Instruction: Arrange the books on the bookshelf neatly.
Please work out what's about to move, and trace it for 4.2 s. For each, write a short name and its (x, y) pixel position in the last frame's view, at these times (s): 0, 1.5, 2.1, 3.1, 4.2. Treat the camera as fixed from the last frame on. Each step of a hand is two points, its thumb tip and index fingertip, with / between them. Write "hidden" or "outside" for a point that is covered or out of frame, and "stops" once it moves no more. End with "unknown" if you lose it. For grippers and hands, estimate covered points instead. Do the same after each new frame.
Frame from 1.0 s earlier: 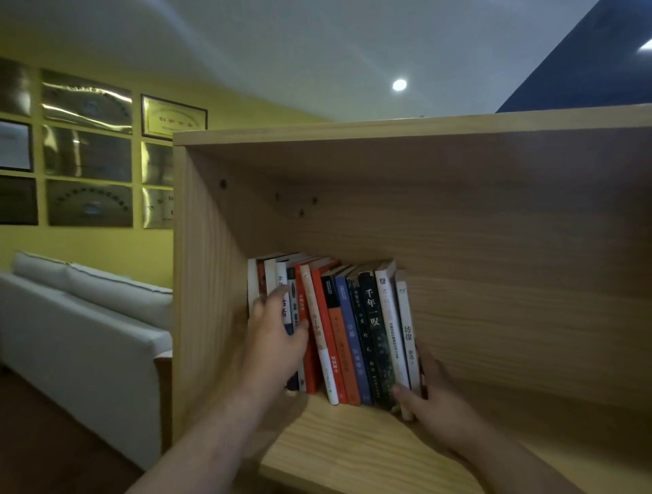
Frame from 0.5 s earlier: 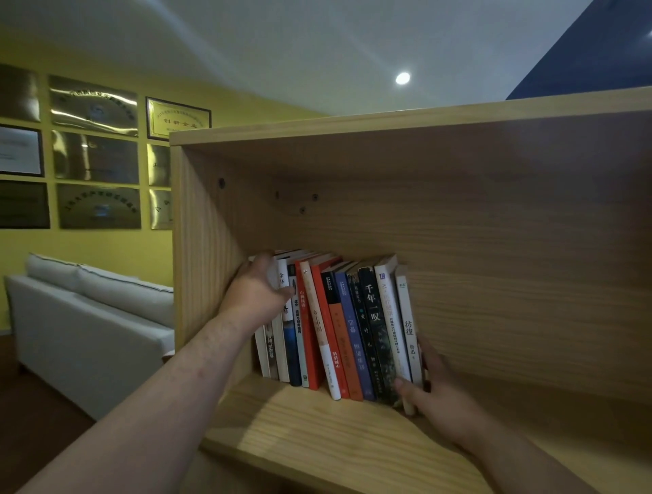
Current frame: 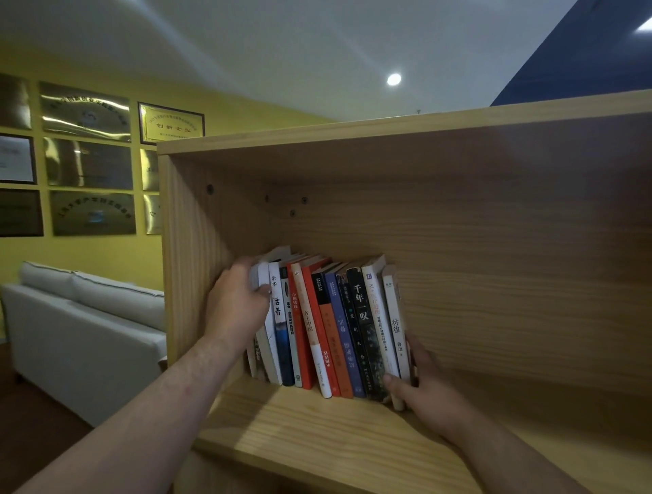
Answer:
white book with scales drawing: (265, 326) (416, 334) (411, 331) (402, 336) (402, 336)
white book with red fish cover: (251, 354) (251, 354) (251, 354) (251, 354) (244, 322)
left hand: (265, 282)/(260, 259) (342, 307)/(331, 297) (415, 280)/(399, 277) (293, 324)/(281, 297) (240, 329)/(248, 318)
right hand: (381, 374)/(404, 325) (494, 319)/(479, 322) (408, 371)/(422, 325) (401, 369)/(409, 329) (400, 373)/(410, 330)

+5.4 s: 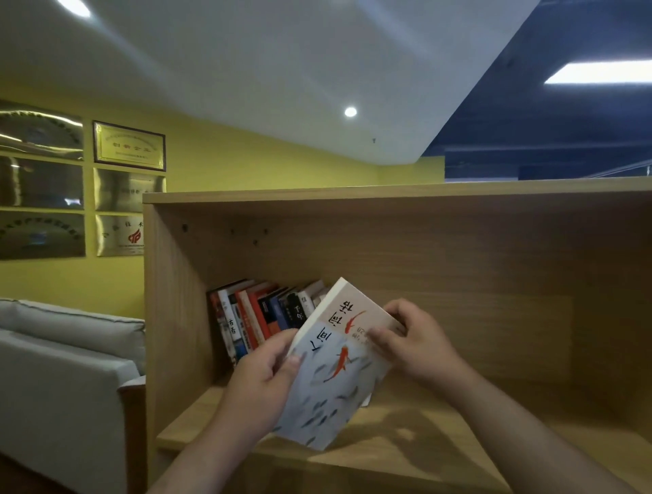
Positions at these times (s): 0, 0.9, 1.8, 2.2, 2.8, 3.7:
white book with scales drawing: (322, 297) (322, 297) (316, 340) stops
white book with red fish cover: (334, 365) (352, 344) (333, 342) stops
row of assorted books: (263, 318) (263, 318) (269, 335) stops
left hand: (303, 349)/(316, 337) (347, 296)/(327, 294) (260, 322)/(218, 306) (261, 360)/(227, 309) (270, 377)/(232, 314) (267, 381)/(267, 363)
right hand: (369, 329)/(376, 325) (368, 354)/(360, 355) (330, 343)/(320, 340) (307, 378)/(321, 339) (299, 388)/(321, 330) (314, 359)/(338, 325)

